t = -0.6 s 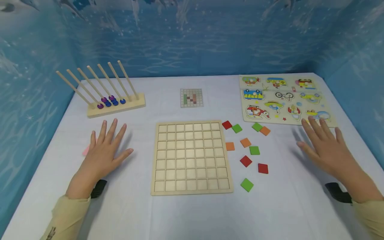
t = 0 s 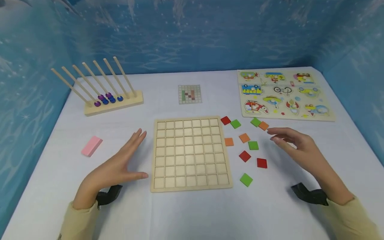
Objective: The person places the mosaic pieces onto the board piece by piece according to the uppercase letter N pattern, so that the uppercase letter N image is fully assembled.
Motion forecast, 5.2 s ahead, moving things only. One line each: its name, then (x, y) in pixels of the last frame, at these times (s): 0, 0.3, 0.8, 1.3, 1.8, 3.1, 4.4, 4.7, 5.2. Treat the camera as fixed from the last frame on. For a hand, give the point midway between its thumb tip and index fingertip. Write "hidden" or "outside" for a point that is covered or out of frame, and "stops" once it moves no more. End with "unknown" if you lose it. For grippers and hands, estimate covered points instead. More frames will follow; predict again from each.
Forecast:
red square tile: (262, 163) (262, 163) (261, 161) (261, 161) (243, 149) (203, 168) stops
left hand: (152, 154) (157, 164) unknown
right hand: (276, 136) (268, 153) (267, 164) (266, 163) (251, 149) (211, 166) (262, 138) (258, 146) (252, 153)

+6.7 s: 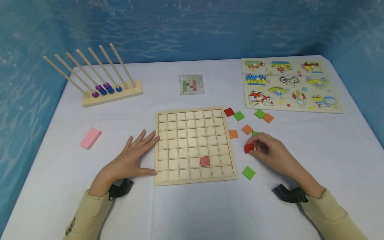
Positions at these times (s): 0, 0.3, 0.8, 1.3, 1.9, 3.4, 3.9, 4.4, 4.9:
red square tile: (249, 148) (249, 148) (221, 135) (193, 147) (193, 152) stops
red square tile: (229, 112) (229, 112) (229, 112) (229, 112) (229, 112) (228, 114) (230, 115) (218, 115) (186, 132)
right hand: (255, 150) (256, 148) (230, 135) (202, 144) (202, 150) (235, 114) (237, 114) (226, 113) (194, 130)

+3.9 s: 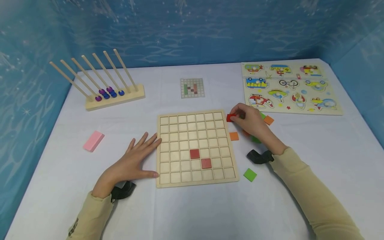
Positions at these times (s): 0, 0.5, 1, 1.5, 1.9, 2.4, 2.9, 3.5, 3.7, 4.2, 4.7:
red square tile: (230, 117) (218, 118) (187, 135) (184, 143) stops
right hand: (237, 116) (226, 116) (195, 132) (191, 140) (191, 142) (200, 134) (257, 127) (263, 139) (263, 139) (263, 139) (262, 135)

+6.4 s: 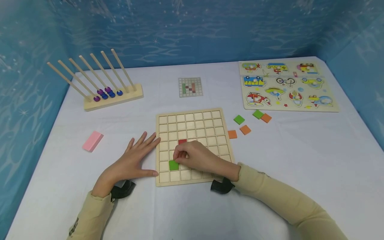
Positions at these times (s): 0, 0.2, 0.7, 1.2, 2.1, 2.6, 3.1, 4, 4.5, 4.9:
green square tile: (239, 119) (239, 119) (239, 120) (238, 120) (234, 124) (202, 129) (174, 151) (173, 155) stops
right hand: (182, 162) (182, 159) (224, 125) (248, 118) (242, 121) (212, 128) (182, 148) (181, 152) (205, 129) (261, 113)

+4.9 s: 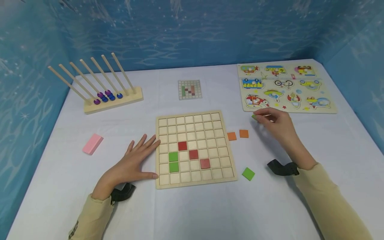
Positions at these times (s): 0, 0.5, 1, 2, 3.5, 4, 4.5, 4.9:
green square tile: (254, 117) (256, 116) (255, 116) (237, 117) (174, 145) stops
right hand: (259, 115) (264, 116) (261, 118) (244, 117) (179, 146) (178, 146) (217, 128) (252, 150)

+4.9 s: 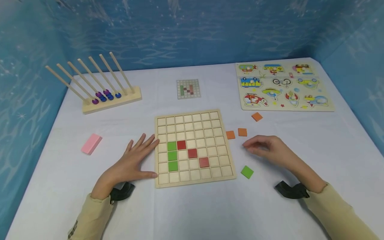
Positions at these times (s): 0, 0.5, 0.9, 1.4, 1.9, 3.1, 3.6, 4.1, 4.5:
green square tile: (247, 172) (247, 172) (245, 171) (244, 168) (222, 140) (171, 135) stops
right hand: (250, 149) (252, 172) (250, 172) (249, 169) (227, 141) (176, 137) (177, 136) (213, 118) (251, 122)

